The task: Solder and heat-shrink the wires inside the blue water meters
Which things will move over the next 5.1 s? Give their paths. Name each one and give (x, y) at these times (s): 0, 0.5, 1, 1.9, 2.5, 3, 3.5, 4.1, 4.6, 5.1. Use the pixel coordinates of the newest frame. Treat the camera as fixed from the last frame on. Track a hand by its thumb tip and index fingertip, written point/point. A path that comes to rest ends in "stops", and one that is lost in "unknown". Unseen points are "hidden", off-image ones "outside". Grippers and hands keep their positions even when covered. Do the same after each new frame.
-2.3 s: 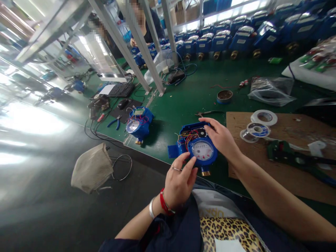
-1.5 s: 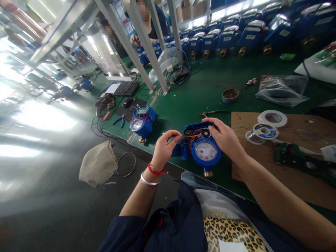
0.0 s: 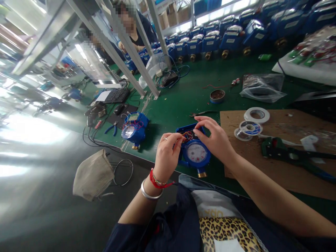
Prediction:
small green-handled wire cutters: (201, 113) (201, 113) (201, 113) (201, 113) (213, 112) (199, 144) (227, 122) (212, 128) (213, 127) (199, 137)
right hand: (197, 131)/(195, 130) (193, 136)/(191, 138) (196, 140)/(194, 139) (203, 120)/(203, 110) (205, 120)/(206, 112) (203, 149)/(195, 141) (226, 131)/(222, 134) (211, 124)/(213, 123) (211, 136)/(214, 126) (198, 143)/(195, 134)

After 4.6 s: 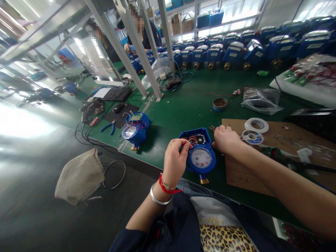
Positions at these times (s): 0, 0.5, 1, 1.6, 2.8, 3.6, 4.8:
small green-handled wire cutters: (216, 133) (207, 143) (202, 150) (201, 151) (216, 143) (213, 144) (212, 143)
left hand: (187, 144)/(191, 147) (187, 145)/(191, 149) (187, 146)/(190, 149) (186, 146)/(189, 149) (188, 147)/(190, 150) (197, 143)/(201, 141) (198, 141)/(200, 142)
right hand: (213, 142)/(217, 133) (207, 149)/(203, 139) (200, 155)/(200, 151) (199, 155)/(197, 151) (212, 148)/(207, 145) (211, 150)/(207, 148) (216, 149)/(218, 151)

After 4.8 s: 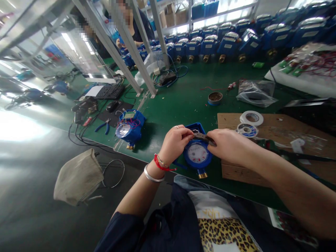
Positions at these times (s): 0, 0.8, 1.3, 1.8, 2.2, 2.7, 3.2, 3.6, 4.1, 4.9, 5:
small green-handled wire cutters: (207, 139) (213, 129) (209, 135) (208, 138) (209, 138) (246, 112) (211, 131) (221, 136) stops
left hand: (192, 137)/(194, 138) (191, 136)/(193, 138) (191, 136)/(193, 138) (193, 135)/(195, 137) (194, 136)/(196, 138) (197, 136)/(197, 139) (195, 135)/(196, 138) (190, 142)/(190, 130) (184, 167)/(171, 146) (176, 149)/(177, 141) (178, 148)/(180, 142)
right hand: (211, 144)/(213, 146) (218, 132)/(218, 134) (211, 141)/(214, 142) (211, 143)/(214, 144) (210, 144)/(215, 146) (237, 112)/(233, 113) (208, 132)/(209, 127) (198, 142)/(203, 125) (198, 141)/(203, 124) (207, 147)/(208, 132) (206, 148)/(207, 133)

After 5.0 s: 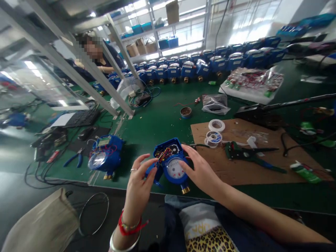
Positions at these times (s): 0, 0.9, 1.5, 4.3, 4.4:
left hand: (155, 168)/(157, 162) (156, 167)/(158, 163) (155, 166)/(159, 168) (146, 158)/(147, 159) (148, 160)/(150, 159)
right hand: (181, 162)/(181, 147) (181, 162)/(180, 147) (173, 165)/(169, 151) unknown

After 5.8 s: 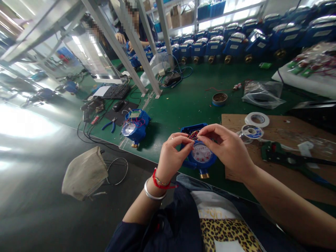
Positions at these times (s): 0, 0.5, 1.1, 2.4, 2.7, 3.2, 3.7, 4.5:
left hand: (192, 144)/(194, 146) (193, 145)/(194, 137) (192, 145)/(187, 133) (190, 147)/(193, 143) (193, 147)/(194, 148) (191, 141)/(191, 143) (194, 135)/(188, 141) (192, 136)/(187, 142)
right hand: (200, 138)/(199, 137) (195, 142)/(195, 133) (193, 143)/(192, 145) (194, 145)/(194, 148) (197, 144)/(197, 148) (208, 134)/(206, 133) (197, 136)/(194, 137) (212, 120)/(204, 110)

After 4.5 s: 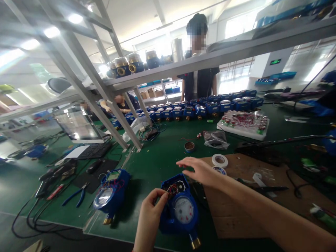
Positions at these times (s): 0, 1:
right hand: (185, 171)/(177, 163) (186, 155)/(186, 139)

